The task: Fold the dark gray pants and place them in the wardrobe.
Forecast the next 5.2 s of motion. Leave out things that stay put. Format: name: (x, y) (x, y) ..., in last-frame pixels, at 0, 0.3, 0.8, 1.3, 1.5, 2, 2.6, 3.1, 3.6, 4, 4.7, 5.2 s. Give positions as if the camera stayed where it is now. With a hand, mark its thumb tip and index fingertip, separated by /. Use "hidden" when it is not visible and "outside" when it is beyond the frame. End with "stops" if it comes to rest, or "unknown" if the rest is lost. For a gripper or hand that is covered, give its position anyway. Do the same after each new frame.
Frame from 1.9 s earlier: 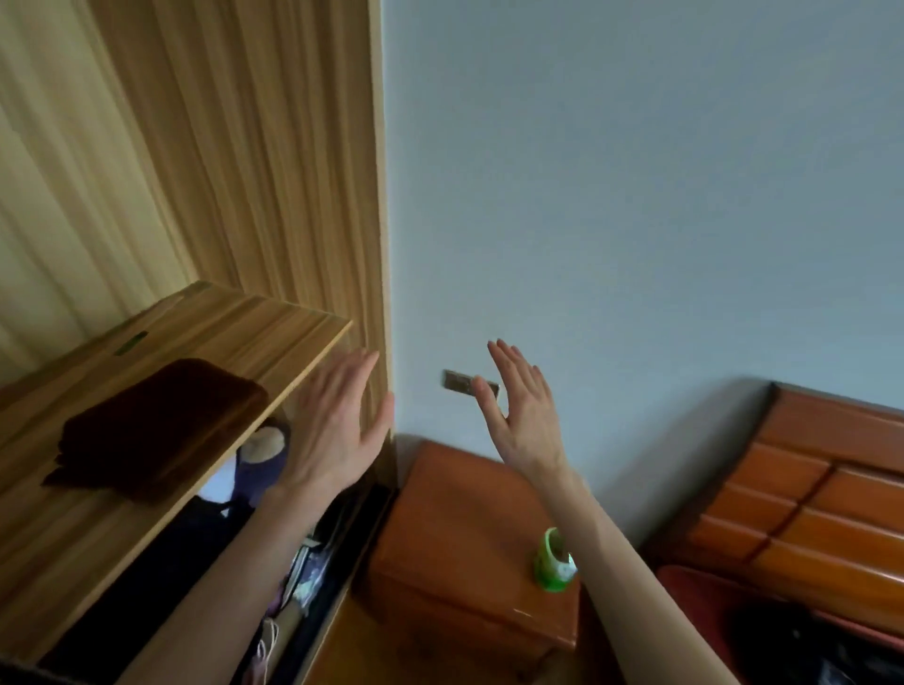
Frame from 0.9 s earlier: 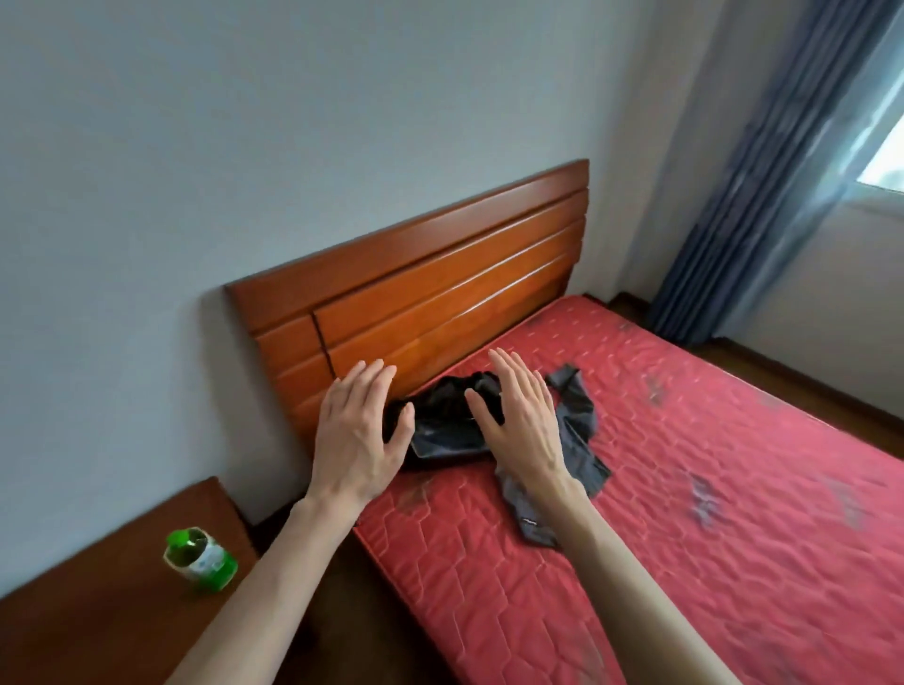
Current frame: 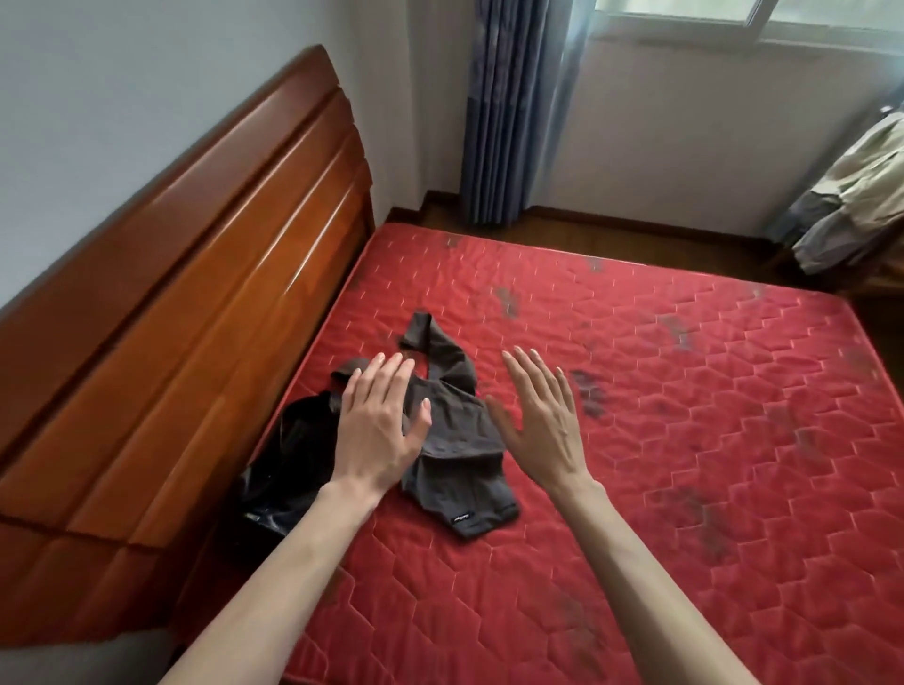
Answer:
dark gray pants: (445, 431) (445, 431) (445, 431) (445, 431) (445, 431) (442, 418) (455, 444) (521, 417) (637, 348) (772, 253) (807, 254) (801, 283)
left hand: (423, 401)/(406, 364) (437, 400)/(423, 372) (468, 437)/(463, 417) (487, 434)/(505, 412) (491, 431)/(512, 409) (480, 436)/(491, 401) (485, 421)/(490, 415) (500, 381)/(496, 379) (539, 259)/(544, 260) (615, 48)/(619, 51) (839, 67)/(846, 73) (861, 89)/(841, 102)
right hand: (492, 397)/(509, 352) (501, 404)/(516, 369) (509, 452)/(523, 430) (494, 487)/(521, 467) (485, 509)/(510, 491) (499, 498)/(505, 491) (503, 498)/(510, 495) (592, 465)/(598, 467) (815, 319)/(828, 324) outside unknown

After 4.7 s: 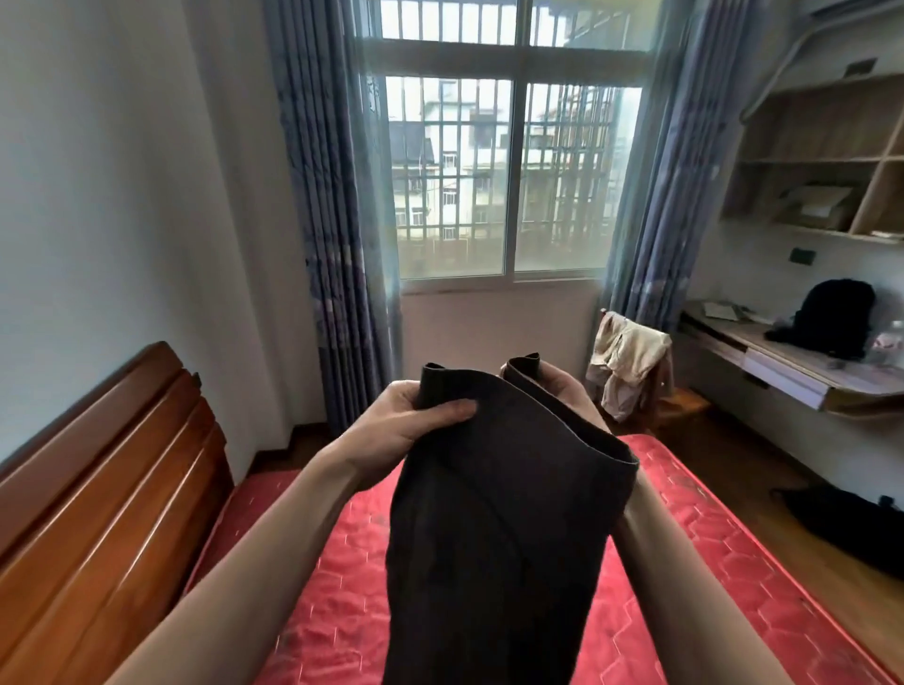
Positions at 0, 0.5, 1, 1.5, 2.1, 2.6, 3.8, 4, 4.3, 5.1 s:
dark gray pants: (497, 530) (517, 536) (483, 532) (483, 535) (471, 549) (430, 547) (443, 531) (454, 604) outside outside
left hand: (470, 408)/(480, 404) (490, 413)/(494, 409) (450, 387)/(453, 375) (412, 387)/(423, 377) (409, 417)/(426, 407) (397, 445)/(395, 430) (414, 574)/(422, 560) outside outside outside

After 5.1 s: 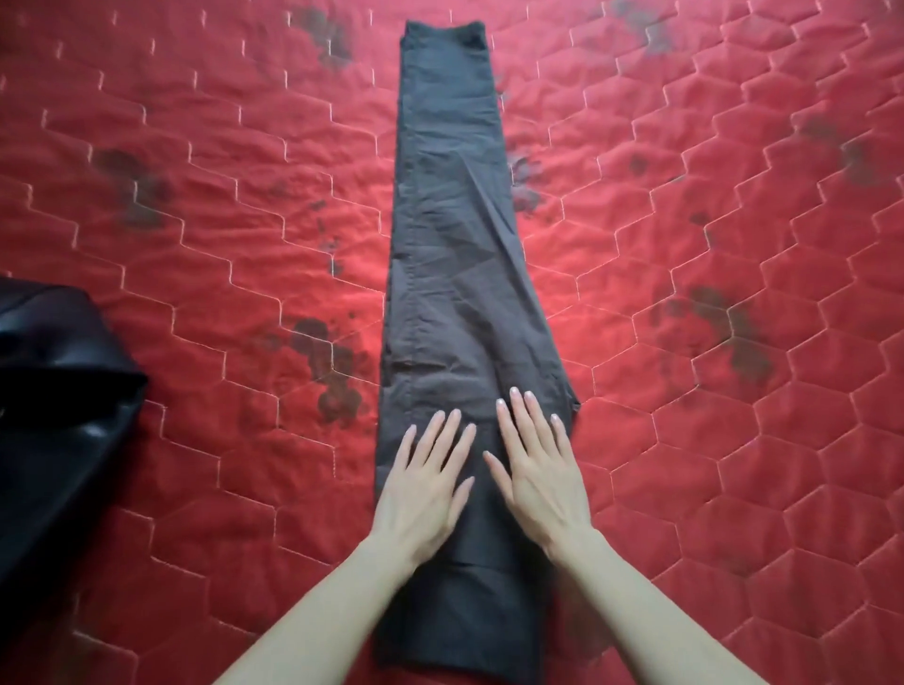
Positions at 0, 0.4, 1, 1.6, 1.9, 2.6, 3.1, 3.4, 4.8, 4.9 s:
dark gray pants: (466, 346) (466, 346) (466, 346) (466, 387) (467, 387) (470, 363) (472, 358) (472, 347) (470, 336) (469, 338)
left hand: (466, 477)/(464, 427) (456, 485)/(464, 436) (375, 578)/(427, 530) (396, 611)/(429, 537) (377, 619)/(427, 538) (422, 464)/(402, 505) (423, 434)/(390, 476) (417, 433)/(391, 423) (401, 462)/(424, 387) (411, 454)/(426, 388)
right hand: (494, 452)/(508, 404) (509, 472)/(524, 422) (524, 588)/(496, 544) (547, 577)/(501, 531) (526, 566)/(496, 529) (531, 484)/(534, 494) (554, 453)/(553, 471) (548, 449)/(561, 431) (573, 433)/(519, 397) (570, 431)/(512, 392)

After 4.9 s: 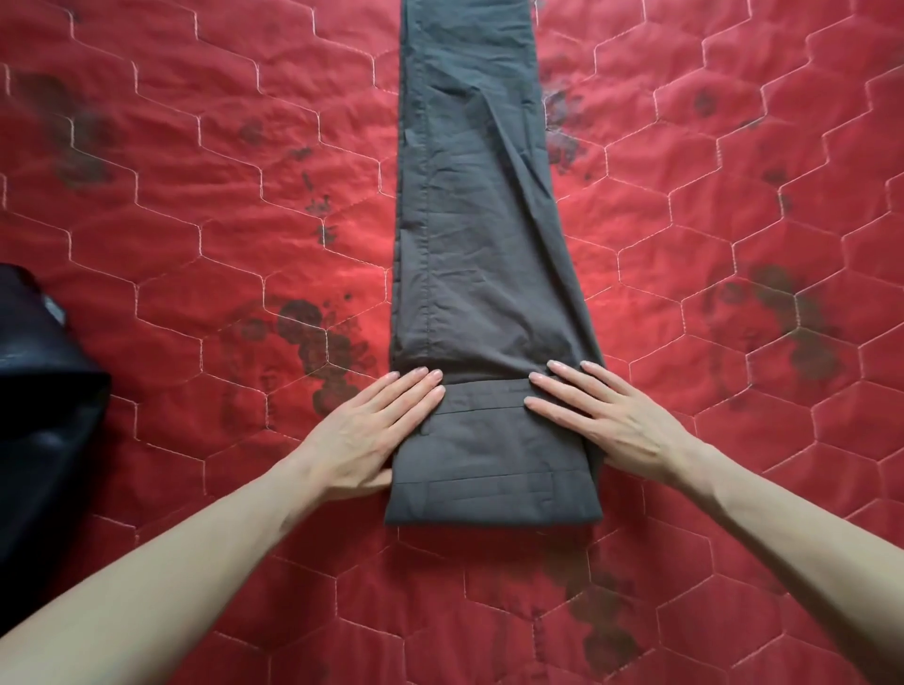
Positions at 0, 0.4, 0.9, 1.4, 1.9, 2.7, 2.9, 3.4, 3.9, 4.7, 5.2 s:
dark gray pants: (487, 325) (494, 341) (485, 289) (486, 285) (486, 285) (489, 312) (489, 355) (491, 330) (484, 323) (476, 326) (475, 322)
left hand: (418, 459)/(436, 384) (408, 478)/(434, 444) (424, 399)/(428, 386) (445, 395)/(455, 341) (442, 454)/(465, 359) (402, 484)/(447, 419) (394, 514)/(435, 471) (433, 383)/(415, 351) (404, 369)/(391, 368) (435, 449)/(413, 354) (424, 461)/(426, 383)
right hand: (599, 431)/(535, 389) (580, 472)/(555, 425) (586, 377)/(586, 394) (550, 384)/(558, 334) (529, 449)/(534, 352) (598, 484)/(568, 446) (601, 515)/(605, 473) (578, 364)/(592, 354) (599, 327)/(573, 361) (507, 377)/(553, 318) (547, 445)/(529, 389)

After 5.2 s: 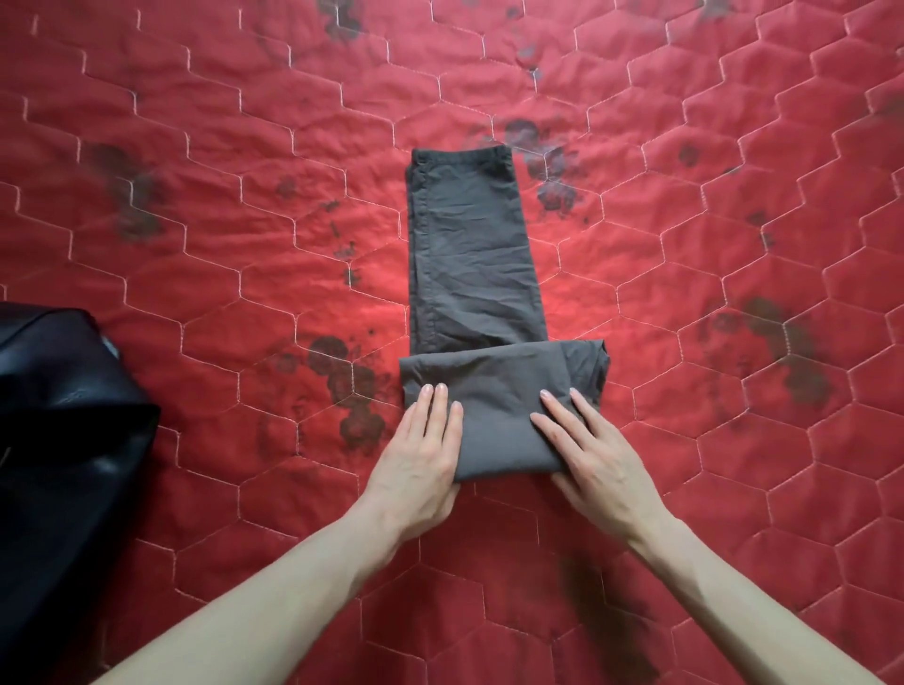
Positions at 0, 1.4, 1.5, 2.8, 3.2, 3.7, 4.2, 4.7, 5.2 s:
dark gray pants: (487, 353) (490, 398) (491, 402) (485, 401) (486, 399) (466, 406) (458, 416) (413, 430) hidden
left hand: (443, 484)/(443, 411) (422, 419)/(410, 376) (428, 424)/(416, 376) (391, 382)/(407, 400) (446, 380)/(403, 391) (437, 417)/(419, 400) (420, 433)/(408, 403) (303, 477)/(271, 400) unknown
right hand: (558, 467)/(539, 414) (546, 405)/(580, 367) (548, 417)/(581, 382) (565, 409)/(558, 420) (563, 379)/(593, 359) (544, 364)/(528, 388) (514, 396)/(521, 369) (536, 442)/(600, 299) unknown

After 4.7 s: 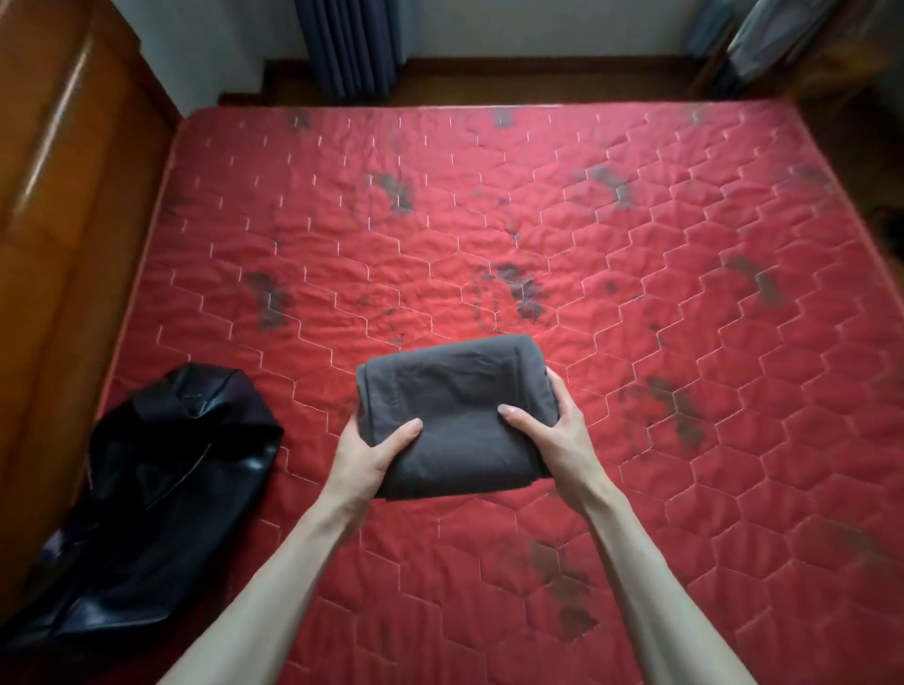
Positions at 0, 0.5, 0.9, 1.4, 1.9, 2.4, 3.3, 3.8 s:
dark gray pants: (456, 417) (400, 388) (230, 490) hidden hidden hidden hidden hidden
left hand: (422, 426)/(402, 404) (277, 382)/(266, 352) outside unknown
right hand: (499, 412)/(521, 369) (483, 366)/(541, 277) (342, 388)/(377, 242) unknown

